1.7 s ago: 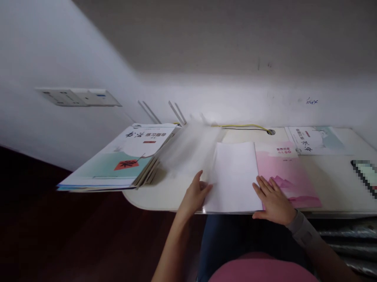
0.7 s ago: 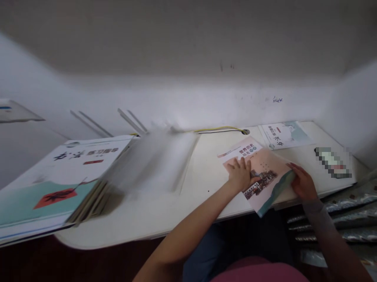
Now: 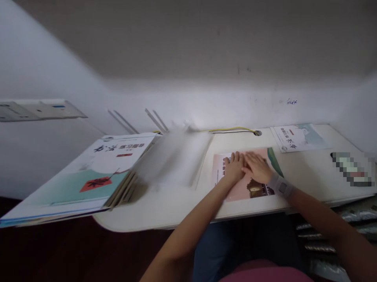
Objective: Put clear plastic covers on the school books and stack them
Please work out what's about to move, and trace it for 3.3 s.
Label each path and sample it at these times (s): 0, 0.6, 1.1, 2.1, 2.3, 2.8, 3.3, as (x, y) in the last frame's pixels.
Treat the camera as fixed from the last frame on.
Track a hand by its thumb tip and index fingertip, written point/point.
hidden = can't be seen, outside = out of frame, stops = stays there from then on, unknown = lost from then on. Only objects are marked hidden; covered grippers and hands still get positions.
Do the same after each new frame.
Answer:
pink history book with building picture and green stripe: (247, 174) (243, 171) (243, 170) (246, 168) (244, 166) (247, 171) (247, 173)
left hand: (245, 163)/(242, 154) (241, 159)/(239, 152) (216, 154)/(211, 148) (219, 148)/(218, 148) (216, 144)/(213, 151) (220, 152)/(219, 150) (224, 148)/(220, 153)
right hand: (247, 163)/(246, 152) (245, 155)/(243, 152) (250, 154)/(247, 150) (262, 144)/(264, 148) (265, 140)/(272, 146) (260, 147)/(261, 142) (256, 157)/(256, 148)

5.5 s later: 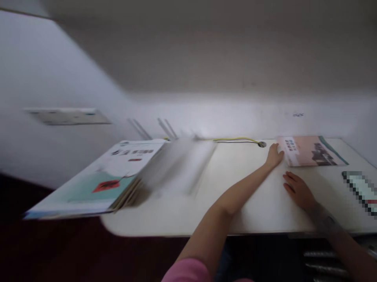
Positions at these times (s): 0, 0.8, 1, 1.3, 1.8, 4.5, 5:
white and teal calligraphy book with red diamond: (103, 175) (103, 175) (103, 175) (103, 175) (103, 175) hidden (271, 173)
clear plastic book cover: hidden (183, 169) (184, 166) (185, 167) (227, 164) hidden (195, 183)
left hand: (280, 151)/(281, 145) (191, 189)/(189, 192) (185, 189)/(189, 188) (190, 187)/(193, 183) (208, 184)/(214, 165) unknown
right hand: (285, 184)/(282, 177) (279, 193)/(277, 184) (268, 199)/(264, 190) (251, 209)/(245, 201) (239, 192)/(251, 175) (256, 223)/(255, 199) (271, 205)/(272, 200)

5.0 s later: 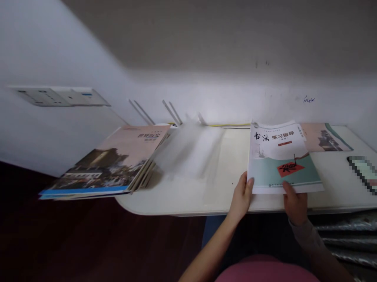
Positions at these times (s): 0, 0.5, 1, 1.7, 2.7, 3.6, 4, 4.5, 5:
white and teal calligraphy book with red diamond: (282, 157) (252, 150) (236, 171) (226, 172) (224, 174) (227, 171) stops
clear plastic book cover: (209, 164) (199, 158) (191, 160) (184, 159) (187, 163) (202, 160) (203, 159) (198, 161) (197, 164)
left hand: (250, 181)/(252, 172) (215, 182)/(215, 173) (209, 181)/(212, 172) (199, 173)/(202, 173) (189, 184)/(187, 174) (194, 182)/(184, 173) (192, 186)/(186, 177) (186, 191)/(180, 184) (184, 192)/(181, 185)
right hand: (283, 185)/(282, 180) (269, 175)/(263, 158) (230, 196)/(230, 184) (210, 201)/(207, 187) (214, 197)/(214, 196) (218, 205)/(222, 196) (218, 202)/(222, 199) (212, 206)/(216, 198) (212, 207)/(215, 199)

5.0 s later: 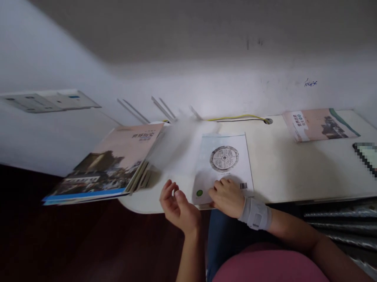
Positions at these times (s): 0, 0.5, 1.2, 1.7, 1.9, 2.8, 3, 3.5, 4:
white and teal calligraphy book with red diamond: (224, 167) (224, 169) (236, 166) (239, 165) (241, 165) (245, 165) stops
clear plastic book cover: (188, 163) (189, 164) (234, 161) stops
left hand: (178, 193)/(175, 185) (183, 191)/(177, 185) (275, 179)/(271, 162) (276, 186)/(284, 176) (287, 193)/(287, 178) (298, 212)/(293, 184) (298, 207)/(292, 181) (282, 186)/(276, 169) (287, 187)/(281, 169)
right hand: (211, 203)/(213, 195) (214, 195)/(216, 198) (281, 189)/(278, 182) (288, 198)/(289, 179) (289, 198)/(290, 179) (293, 193)/(295, 176) (295, 191)/(296, 176) (296, 174)/(296, 162) (295, 176)/(297, 162)

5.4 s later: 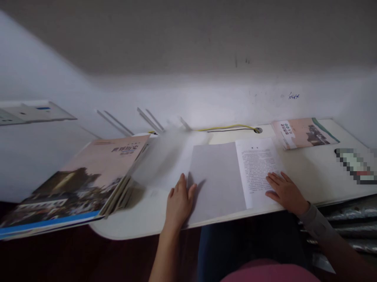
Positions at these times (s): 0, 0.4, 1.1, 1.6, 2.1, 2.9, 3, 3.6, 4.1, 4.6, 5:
white and teal calligraphy book with red diamond: (240, 176) (241, 176) (244, 177) (244, 177) (241, 177) (241, 175) (242, 175) (242, 176) (240, 175) (255, 170) (258, 168)
clear plastic book cover: (215, 176) (215, 176) (218, 177) (215, 177) (210, 178) (210, 176) (210, 177) (210, 177) (196, 177) (234, 159) (241, 159)
left hand: (194, 185)/(185, 175) (191, 186)/(185, 176) (191, 187)/(187, 177) (187, 186)/(182, 183) (177, 184)/(176, 187) (179, 184)/(176, 188) (179, 184)/(176, 188) (179, 184)/(176, 189) (191, 160)/(189, 167) (224, 150)/(225, 156) (233, 156)/(235, 160)
right hand: (267, 191)/(264, 178) (268, 190)/(267, 178) (274, 192)/(272, 178) (263, 195)/(260, 179) (256, 196)/(256, 179) (260, 202)/(257, 190) (263, 205)/(261, 193) (262, 201)/(259, 191) (216, 179)/(217, 160) (248, 161)/(239, 151) (250, 174)/(247, 152)

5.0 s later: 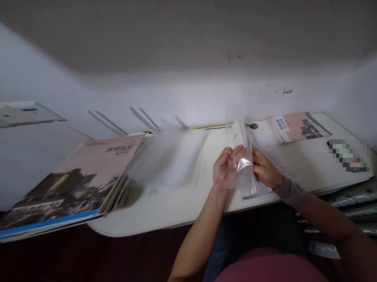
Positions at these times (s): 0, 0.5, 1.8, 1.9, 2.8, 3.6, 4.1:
white and teal calligraphy book with red diamond: (253, 161) (275, 151) (262, 162) (262, 162) (260, 160) (255, 162) (252, 163)
clear plastic book cover: (237, 153) (172, 175) (175, 173) (175, 173) (175, 173) (179, 171) (181, 172)
left hand: (229, 151)/(231, 154) (163, 172)/(162, 176) (255, 182)/(243, 167) (256, 181)/(244, 167) (266, 168)/(266, 175) (213, 182)/(207, 171) (208, 181)/(203, 172)
right hand: (246, 167)/(243, 146) (296, 151)/(293, 135) (283, 166)/(282, 156) unknown

